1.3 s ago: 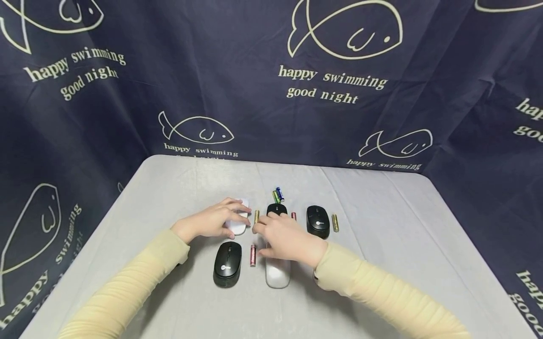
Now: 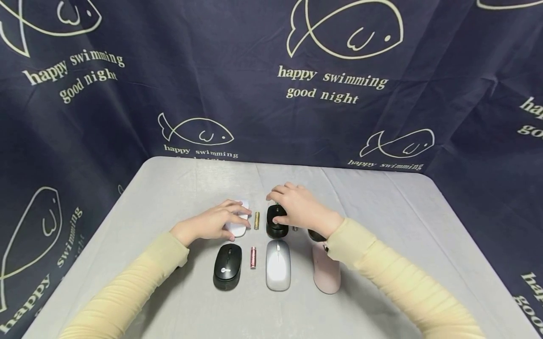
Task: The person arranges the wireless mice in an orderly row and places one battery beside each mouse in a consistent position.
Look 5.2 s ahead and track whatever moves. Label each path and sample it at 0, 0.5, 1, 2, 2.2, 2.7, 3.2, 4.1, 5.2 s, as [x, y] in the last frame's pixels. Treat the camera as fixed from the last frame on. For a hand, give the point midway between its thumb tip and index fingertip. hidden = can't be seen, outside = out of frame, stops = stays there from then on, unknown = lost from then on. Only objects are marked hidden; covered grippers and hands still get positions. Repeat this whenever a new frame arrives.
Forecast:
blue battery: [279, 195] [279, 195] [279, 195] [279, 193] [280, 194] [281, 194] [282, 194] [286, 189] [292, 189]
right hand: [275, 211] [277, 203] [275, 197] [283, 197] [284, 198] [285, 199] [286, 198] [290, 191] [294, 191]

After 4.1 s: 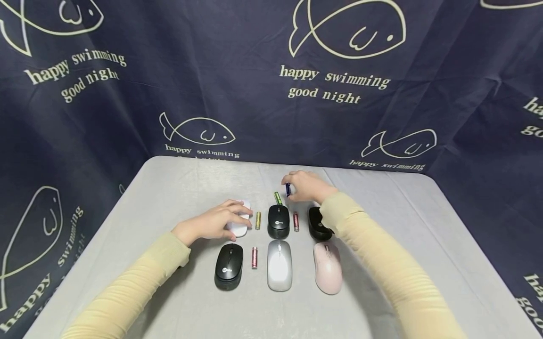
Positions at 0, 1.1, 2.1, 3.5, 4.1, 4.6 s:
blue battery: [288, 189] [294, 189] [296, 200] [307, 239] [303, 251] [300, 258]
right hand: [291, 191] [296, 191] [299, 203] [309, 239] [307, 251] [304, 259]

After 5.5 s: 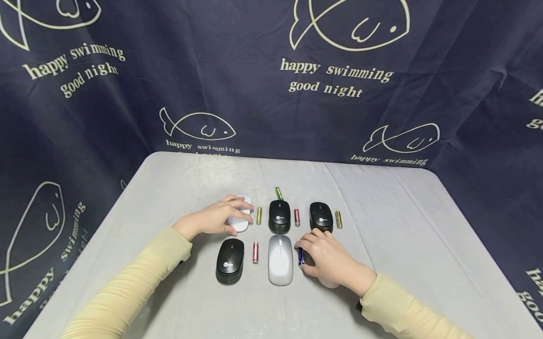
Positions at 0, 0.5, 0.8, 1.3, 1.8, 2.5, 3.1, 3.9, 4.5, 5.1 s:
right hand: [304, 257] [303, 258] [303, 256] [303, 241] [298, 220] [293, 198] [289, 189] [285, 193] [286, 197] [286, 199]

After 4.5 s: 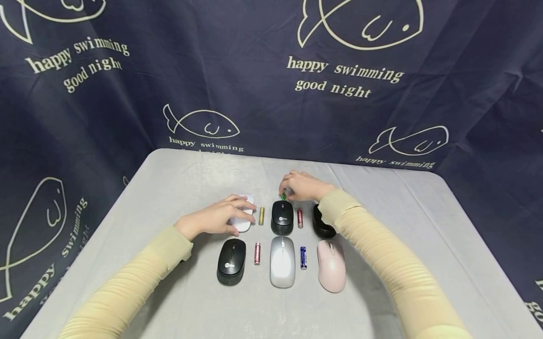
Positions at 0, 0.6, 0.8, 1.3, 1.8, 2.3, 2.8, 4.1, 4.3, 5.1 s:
green battery: [283, 195] [286, 194] [286, 193] [287, 192] [293, 188] [303, 185] [316, 187] [346, 213] [350, 221] [357, 248]
right hand: [290, 198] [289, 199] [289, 199] [291, 197] [298, 191] [308, 190] [320, 190] [349, 215] [354, 223] [362, 250]

